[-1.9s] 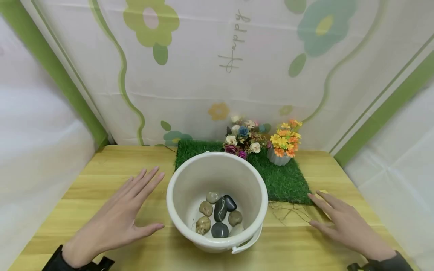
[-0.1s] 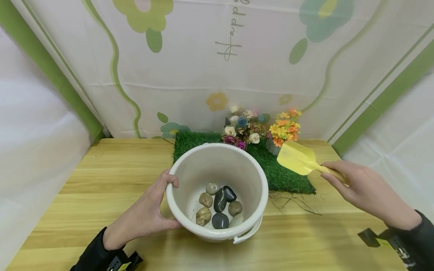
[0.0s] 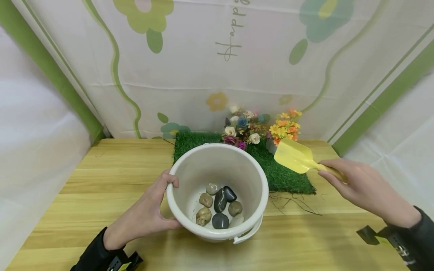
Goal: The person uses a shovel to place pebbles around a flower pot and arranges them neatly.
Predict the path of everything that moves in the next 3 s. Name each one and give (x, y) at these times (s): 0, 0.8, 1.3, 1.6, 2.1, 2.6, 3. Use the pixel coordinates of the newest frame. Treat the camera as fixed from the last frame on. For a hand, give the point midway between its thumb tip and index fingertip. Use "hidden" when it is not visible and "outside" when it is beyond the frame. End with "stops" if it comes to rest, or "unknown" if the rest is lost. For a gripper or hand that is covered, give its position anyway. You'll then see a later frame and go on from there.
yellow plastic shovel: (307, 161) (274, 156) (259, 159) (249, 161) (240, 164) (231, 168) (226, 173)
right hand: (323, 172) (294, 164) unknown

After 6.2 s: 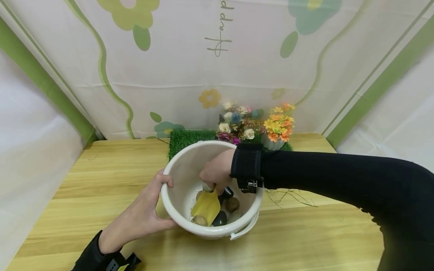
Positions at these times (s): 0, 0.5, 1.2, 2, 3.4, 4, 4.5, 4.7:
yellow plastic shovel: (209, 199) (206, 205) (205, 202) (209, 197) (216, 190) (228, 176) (247, 163) (257, 157)
large mottled tan pebble: (199, 221) (196, 222) (194, 220) (195, 216) (194, 208) (204, 190) (221, 172) (232, 163)
right hand: (219, 190) (218, 197) (217, 191) (224, 184) (232, 185) (242, 173) (262, 162) (274, 155)

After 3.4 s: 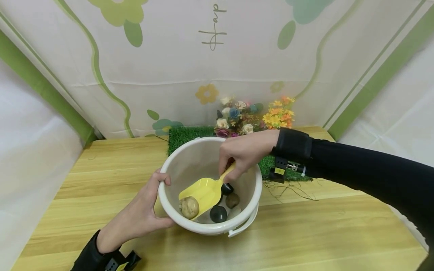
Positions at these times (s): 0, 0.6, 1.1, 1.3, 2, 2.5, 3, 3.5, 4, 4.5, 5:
yellow plastic shovel: (212, 188) (224, 173) (243, 159) (254, 153) (289, 141) (303, 144) (312, 149) stops
large mottled tan pebble: (189, 207) (199, 188) (215, 170) (227, 160) (265, 139) (281, 139) (289, 143) (291, 145) (290, 146) stops
right hand: (228, 183) (238, 170) (258, 158) (271, 151) (308, 141) (322, 148) (327, 153) (327, 157) (325, 158) (321, 157) (322, 155)

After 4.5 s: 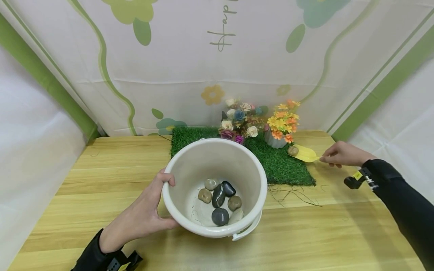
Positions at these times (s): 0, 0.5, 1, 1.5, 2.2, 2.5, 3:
yellow plastic shovel: (313, 157) (314, 155) (323, 156) (327, 152) (307, 132) (295, 133) (266, 141)
right hand: (325, 162) (326, 160) (337, 162) (346, 160) (328, 138) (315, 136) (288, 141)

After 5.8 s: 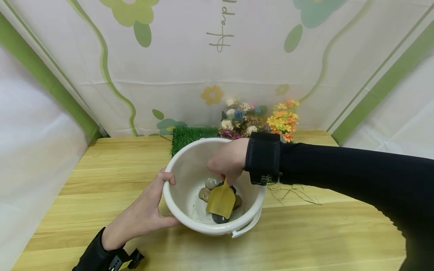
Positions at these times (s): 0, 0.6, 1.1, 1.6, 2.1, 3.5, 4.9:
yellow plastic shovel: (224, 192) (222, 191) (223, 185) (223, 188) (222, 197) (219, 199) (216, 199)
round dark grey pebble: (220, 218) (220, 218) (220, 218) (220, 218) (215, 222) (211, 222) (208, 223)
right hand: (229, 176) (229, 175) (228, 172) (228, 174) (230, 180) (229, 186) (226, 186)

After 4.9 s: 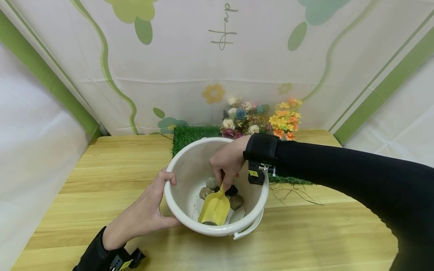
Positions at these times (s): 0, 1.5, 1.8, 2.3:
round dark grey pebble: (210, 224) (207, 218) (206, 217) (205, 215)

